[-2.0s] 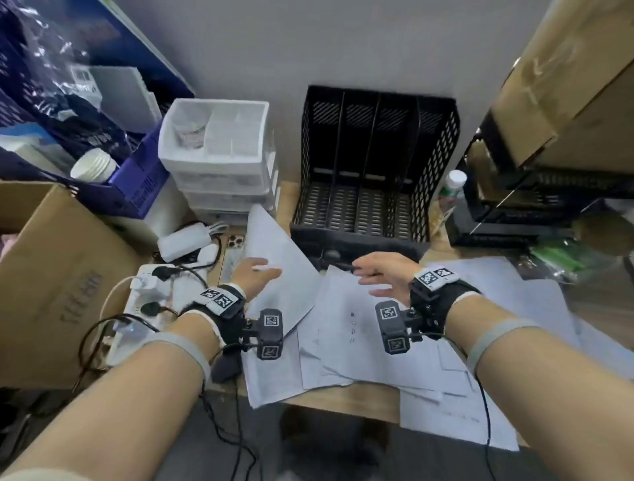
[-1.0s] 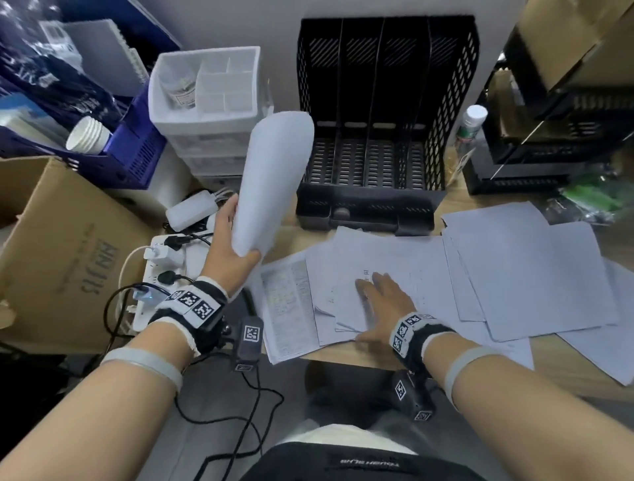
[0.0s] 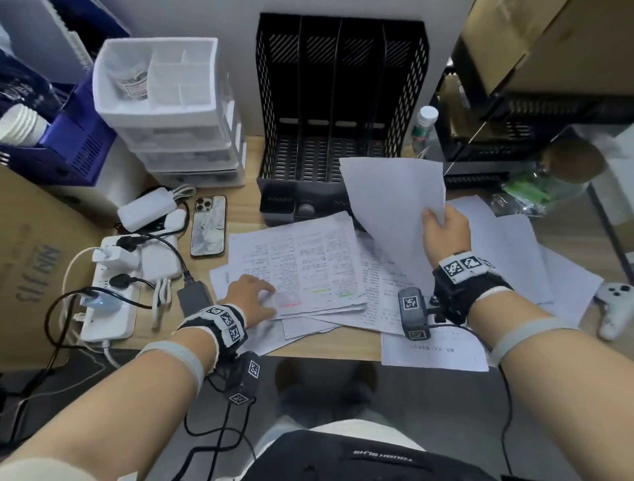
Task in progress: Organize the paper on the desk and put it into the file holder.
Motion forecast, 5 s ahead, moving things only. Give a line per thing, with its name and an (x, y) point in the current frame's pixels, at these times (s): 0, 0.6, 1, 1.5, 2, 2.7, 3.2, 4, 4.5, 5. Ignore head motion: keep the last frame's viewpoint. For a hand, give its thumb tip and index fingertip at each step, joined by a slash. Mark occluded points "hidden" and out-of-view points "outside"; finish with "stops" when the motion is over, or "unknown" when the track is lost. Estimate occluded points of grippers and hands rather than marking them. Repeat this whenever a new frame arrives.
white paper stack with title page: (396, 213) (336, 283) (415, 219) (394, 219) (393, 227) (359, 213) (309, 216) (367, 196) (392, 171) (419, 181)
stack of printed papers with highlights: (297, 266) (294, 300) stops
printed sheet with small pictures: (495, 248) (495, 248) (495, 248) (495, 248) (495, 248) (447, 239) (411, 271) (454, 334) stops
sheet with paragraphs of text: hidden hidden hidden (495, 261) (495, 261) (495, 261) (495, 261) (483, 247) (478, 230) (437, 231)
left hand: (274, 312)/(273, 294) (293, 260)/(301, 252) (353, 193)/(329, 170) (353, 227)/(357, 226) (353, 230)/(358, 223) (321, 219)/(330, 212) (276, 221)/(277, 216) (327, 207)/(334, 198) (347, 179)/(356, 178) (396, 195)/(423, 186)
right hand: (429, 211)/(422, 218) (363, 273)/(373, 241) (470, 235)/(458, 237) (498, 292)/(522, 279) (498, 293)/(524, 283) (414, 307)/(391, 272) (368, 326)/(360, 311) (486, 278)/(488, 294) (565, 234)/(552, 225) (431, 204)/(430, 198)

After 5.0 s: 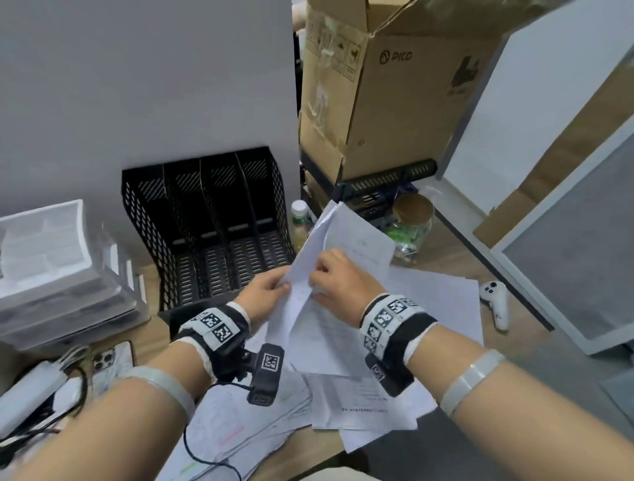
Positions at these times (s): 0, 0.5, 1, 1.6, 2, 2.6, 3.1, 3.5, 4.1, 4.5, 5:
white paper stack with title page: (297, 278) (292, 261) (290, 270) (290, 302) (295, 304) (320, 315) (339, 335) (344, 341) (348, 353) (340, 350) (325, 371)
sheet with paragraphs of text: (342, 298) (329, 300) (334, 320) (375, 328) (369, 339) (363, 401) stops
left hand: (290, 288)/(307, 274) (295, 310)/(300, 282) (285, 310)/(284, 295) (267, 312)/(272, 304) (274, 316)/(277, 307) (291, 326)/(290, 317) (311, 344)/(312, 326) (311, 354)/(310, 336) (332, 339)/(330, 347) (306, 359)/(307, 349) (280, 376)/(287, 360)
right hand: (319, 288)/(316, 281) (303, 304)/(293, 292) (364, 310)/(375, 303) (417, 317)/(408, 313) (413, 328)/(403, 325) (459, 352)/(482, 345) (480, 344)/(472, 333) (504, 347)/(511, 333) (395, 400)/(388, 400) (409, 382)/(413, 396) (407, 392)/(412, 398)

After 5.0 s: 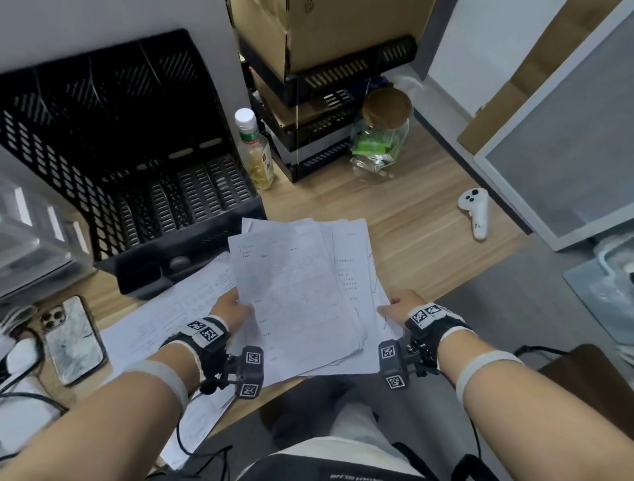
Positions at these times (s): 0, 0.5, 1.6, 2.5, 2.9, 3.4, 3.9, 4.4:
white paper stack with title page: (297, 300) (306, 297) (299, 200) (236, 230) (205, 206) (210, 246) (143, 214) outside
left hand: (251, 311)/(257, 294) (252, 304)/(260, 287) (243, 190)/(256, 193) (207, 222)/(208, 207) (157, 238)/(155, 223) (185, 252)/(175, 248) (110, 232)/(116, 231) (4, 180)/(7, 172)
right hand: (382, 310)/(387, 315) (466, 230)/(463, 225) (375, 160)/(365, 174) (191, 172)/(189, 161) (265, 208)/(277, 145) (243, 232)/(235, 213) (207, 251)/(210, 190) (97, 222)/(11, 155)

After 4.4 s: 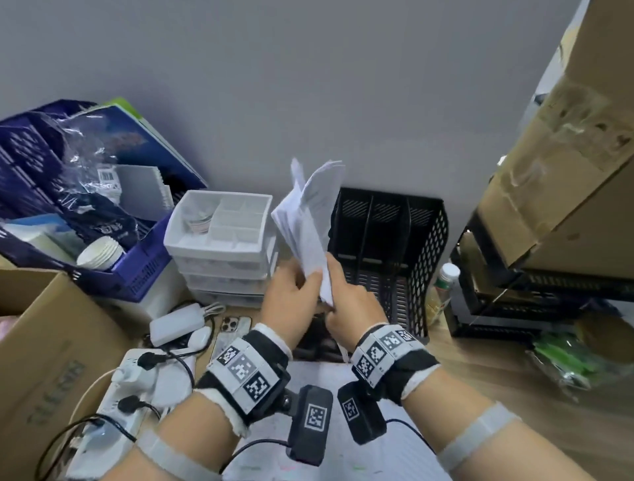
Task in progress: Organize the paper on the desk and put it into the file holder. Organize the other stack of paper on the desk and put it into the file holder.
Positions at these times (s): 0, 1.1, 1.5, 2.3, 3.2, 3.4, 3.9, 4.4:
white paper stack with title page: (309, 228) (330, 238) (308, 227) (282, 234) (333, 227) (327, 217) (326, 219) (312, 220)
left hand: (322, 266)/(325, 261) (287, 310)/(292, 297) (289, 307)/(290, 295) (277, 254)/(317, 271) (310, 274)/(298, 261) (314, 272)/(315, 273) (308, 276)/(301, 268) (298, 273)/(299, 262)
right hand: (336, 308)/(326, 249) (334, 276)/(353, 264) (314, 263)/(325, 229) (297, 272)/(277, 267) (327, 253)/(336, 242) (322, 251)/(327, 239) (323, 248)/(331, 237) (303, 277)/(308, 259)

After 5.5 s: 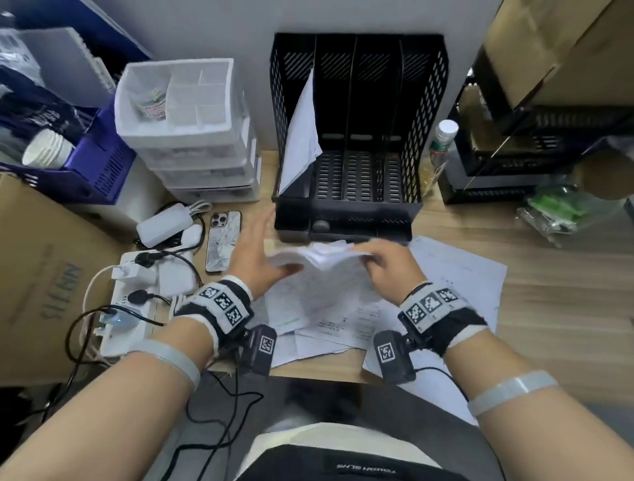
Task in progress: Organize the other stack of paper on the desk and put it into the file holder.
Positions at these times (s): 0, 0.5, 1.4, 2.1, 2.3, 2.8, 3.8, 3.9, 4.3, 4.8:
stack of printed papers with highlights: (317, 270) (252, 244) (214, 268) (225, 269) (233, 270) (158, 248) (217, 255) (217, 255) (190, 251) (155, 250)
sheet with bold heading: hidden hidden hidden hidden hidden (340, 289) (357, 294) (363, 299) (310, 330) (310, 330)
left hand: (303, 268)/(282, 215) (228, 246)/(219, 251) (201, 271)/(201, 272) (248, 267)/(257, 255) (230, 277)/(237, 264) (166, 269)/(166, 275) (210, 267)/(210, 278) (211, 267)/(208, 274) (189, 266)/(186, 270) (156, 268)/(162, 270)
right hand: (367, 258)/(346, 259) (349, 338)/(346, 306) (358, 303)/(353, 308) (219, 243)/(223, 222) (249, 248)/(244, 243) (292, 344)/(329, 286) (429, 310)/(435, 302) (440, 322)/(446, 314) (331, 329)/(336, 305) (260, 373)/(257, 314)

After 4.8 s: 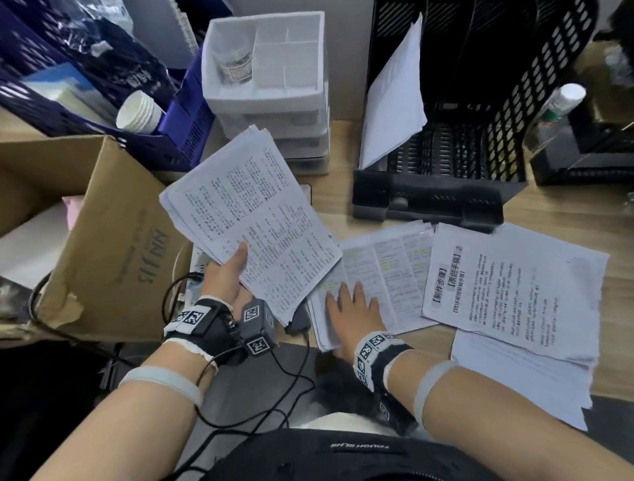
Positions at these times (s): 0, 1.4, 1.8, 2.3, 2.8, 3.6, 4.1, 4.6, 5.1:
stack of printed papers with highlights: (253, 220) (252, 204) (275, 193) (292, 204) (267, 197) (322, 190) (356, 195) (370, 210) (372, 187)
left hand: (248, 239)/(246, 241) (247, 221)/(248, 215) (266, 201)/(272, 201) (275, 235)/(277, 215) (255, 219)/(246, 216) (284, 189)/(283, 192) (315, 195)/(324, 194) (315, 164)/(339, 209) (339, 188)/(338, 179)
right hand: (337, 349)/(333, 291) (398, 184)/(387, 219) (360, 131)/(331, 155) (293, 201)/(286, 193) (425, 303)/(451, 280) (440, 192)/(433, 190) (410, 115)/(414, 124) (432, 124)/(431, 125) (461, 130)/(508, 78)

